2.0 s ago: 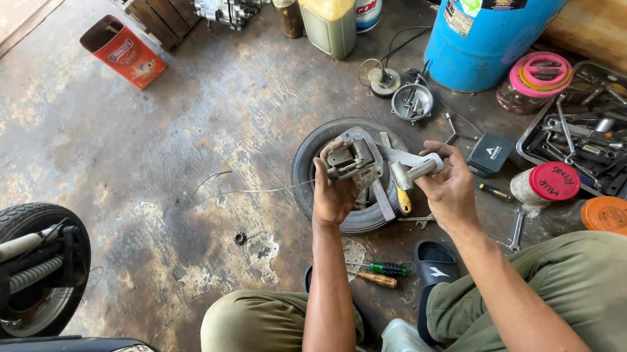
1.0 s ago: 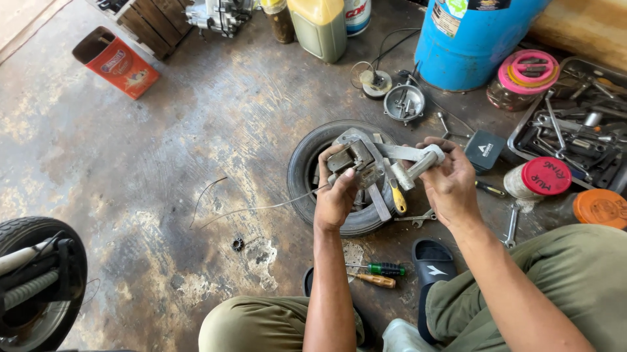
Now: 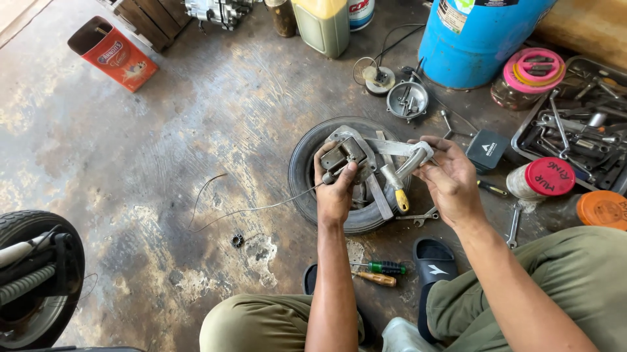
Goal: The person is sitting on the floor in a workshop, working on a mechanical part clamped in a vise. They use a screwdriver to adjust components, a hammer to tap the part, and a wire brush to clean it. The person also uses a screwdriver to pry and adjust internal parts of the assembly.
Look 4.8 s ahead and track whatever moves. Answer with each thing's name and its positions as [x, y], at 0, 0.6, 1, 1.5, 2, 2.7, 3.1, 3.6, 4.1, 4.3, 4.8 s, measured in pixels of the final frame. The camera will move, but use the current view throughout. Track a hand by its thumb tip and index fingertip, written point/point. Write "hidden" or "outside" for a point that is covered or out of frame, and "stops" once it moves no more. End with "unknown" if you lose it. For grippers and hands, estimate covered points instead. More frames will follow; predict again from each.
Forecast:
metal brake pedal assembly with cable: [357, 155] [356, 156] [357, 154] [356, 148] [360, 145] [359, 143] [356, 147] [344, 146] [325, 152] stops
left hand: [354, 163]/[332, 144] [340, 161]/[319, 135] [363, 167]/[334, 145] [364, 159]/[333, 143] [370, 159]/[336, 139] [367, 161]/[335, 137] [369, 161]/[338, 134] [354, 153]/[333, 144] [323, 161]/[308, 156] stops
right hand: [422, 166]/[426, 138] [427, 170]/[425, 140] [427, 173]/[426, 141] [427, 168]/[421, 137] [446, 158]/[427, 133] [431, 157]/[430, 154] [429, 160]/[423, 159] [419, 165]/[411, 155] [439, 156]/[433, 149] [438, 156]/[431, 149] [389, 224]/[387, 220]

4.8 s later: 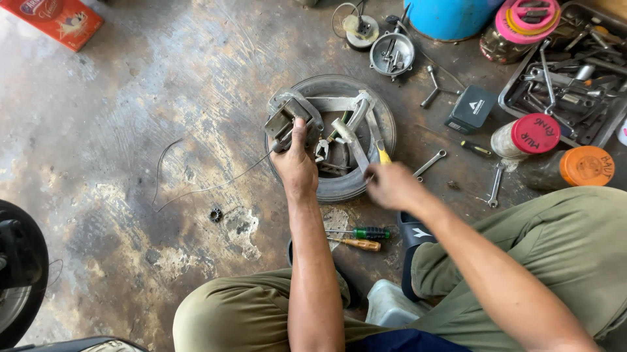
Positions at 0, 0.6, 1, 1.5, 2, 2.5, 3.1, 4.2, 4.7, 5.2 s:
metal brake pedal assembly with cable: [297, 114] [275, 128] [286, 124] [304, 125] [321, 124] [346, 140] [374, 137] [396, 141] [389, 141] [386, 139]
wooden-handled screwdriver: [357, 242] [358, 244] [351, 233] [401, 194] [443, 117] [478, 112] [483, 102] [499, 112] [482, 136] [466, 156]
left hand: [300, 121]/[281, 116] [289, 137]/[256, 127] [304, 134]/[278, 119] [315, 139]/[289, 115] [321, 137]/[310, 121] [346, 153]/[343, 137] [369, 149]/[371, 135] [384, 150]/[391, 157] [380, 153]/[387, 154] [377, 150]/[385, 147]
right hand: [369, 187]/[367, 183] [359, 241]/[361, 229] [356, 239]/[355, 232] [420, 199]/[422, 195] [455, 143]/[461, 99] [528, 90]/[486, 93] [444, 128]/[457, 112] [436, 124]/[461, 116] [425, 138]/[452, 130] [416, 147]/[447, 138]

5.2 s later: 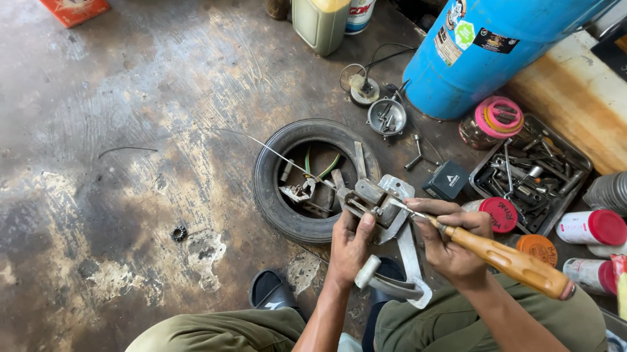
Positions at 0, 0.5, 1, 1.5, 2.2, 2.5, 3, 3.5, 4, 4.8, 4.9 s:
wooden-handled screwdriver: [476, 244] [466, 250] [464, 259] [454, 264] [493, 221] [478, 221] [468, 238] [461, 242] [514, 220] [521, 203] [517, 220]
left hand: [374, 214]/[378, 212] [369, 218]/[373, 212] [371, 218]/[375, 205] [372, 219]/[374, 213] [365, 216]/[373, 206] [361, 208]/[368, 195] [365, 205]/[376, 204] [368, 201]/[372, 217] [362, 211]/[369, 201] [365, 217]/[369, 198] [365, 220]/[372, 206]
right hand: [414, 222]/[444, 220] [410, 221]/[434, 223] [412, 228]/[440, 230] [405, 222]/[421, 232] [428, 213]/[438, 213] [408, 222]/[416, 218] [399, 228]/[407, 229] [399, 231]/[402, 232] [444, 213]/[455, 206] [451, 206]/[465, 203] [443, 214]/[469, 209]

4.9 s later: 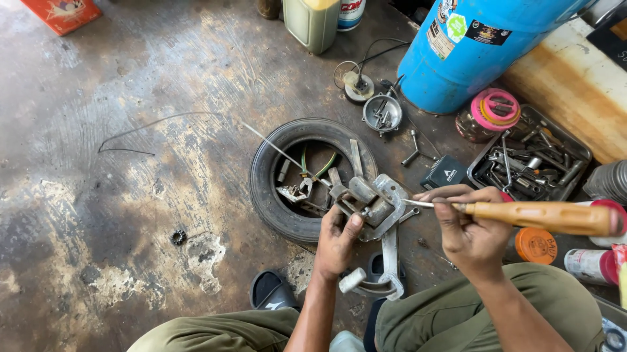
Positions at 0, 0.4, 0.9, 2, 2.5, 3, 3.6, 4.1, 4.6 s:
wooden-handled screwdriver: [511, 212] [480, 237] [472, 245] [442, 243] [439, 241] [434, 244] [428, 239] stops
left hand: [360, 217]/[367, 202] [371, 225]/[372, 207] [373, 218]/[373, 209] [373, 210]/[370, 197] [377, 211]/[376, 198] [369, 211]/[366, 196] [372, 214]/[371, 201] stops
right hand: [437, 208]/[463, 203] [409, 209]/[431, 214] [410, 213]/[426, 219] [399, 216]/[397, 212] [398, 213]/[397, 211] [392, 214]/[394, 214] [386, 211]/[387, 208] stops

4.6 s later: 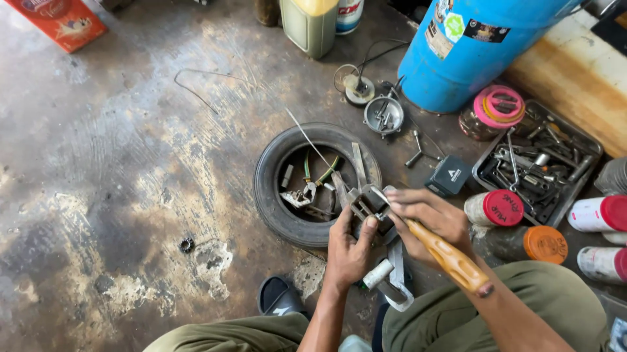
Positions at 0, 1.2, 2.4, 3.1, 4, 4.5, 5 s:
metal brake pedal assembly with cable: [374, 211] [357, 208] [364, 206] [362, 212] [356, 217] stops
wooden-handled screwdriver: [431, 242] [438, 245] [438, 252] [418, 256] [406, 267] [405, 266] [413, 275]
left hand: [377, 216]/[375, 206] [339, 214]/[343, 196] [351, 219]/[338, 196] [347, 216]/[354, 206] [343, 227]/[347, 200] [344, 225]/[352, 200] [341, 222]/[350, 199]
right hand: [390, 212]/[390, 212] [402, 222]/[407, 199] [389, 230]/[390, 217] [377, 233]/[373, 220] [370, 233]/[371, 224] [368, 227]/[371, 222] [371, 236]/[376, 234]

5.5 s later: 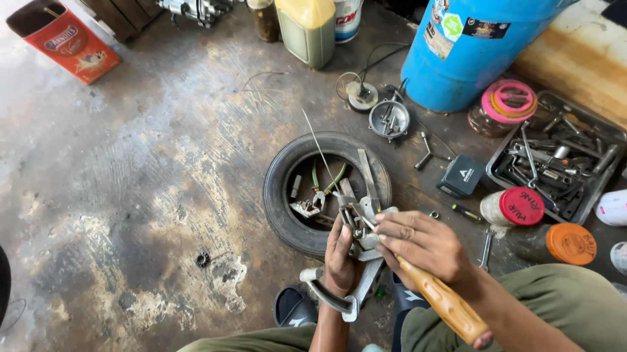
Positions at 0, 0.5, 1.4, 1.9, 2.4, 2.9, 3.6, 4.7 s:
metal brake pedal assembly with cable: [363, 228] [370, 231] [363, 219] [357, 209] [362, 214] [362, 215] [366, 216] [359, 212]
wooden-handled screwdriver: [424, 282] [443, 260] [431, 266] [445, 230] [430, 244] [435, 248] [439, 248] [451, 254]
left hand: [347, 232]/[356, 206] [347, 233]/[357, 207] [344, 228]/[342, 207] [348, 224]/[341, 203] [360, 230]/[349, 210] [361, 231]/[348, 207] [364, 233]/[353, 208] [347, 230]/[346, 206]
right hand: [377, 245]/[382, 243] [393, 224]/[400, 214] [392, 241]/[391, 222] [398, 230]/[392, 219] [384, 234]/[385, 222] [389, 230]/[385, 228] [391, 228]/[390, 226] [401, 237]/[397, 216]

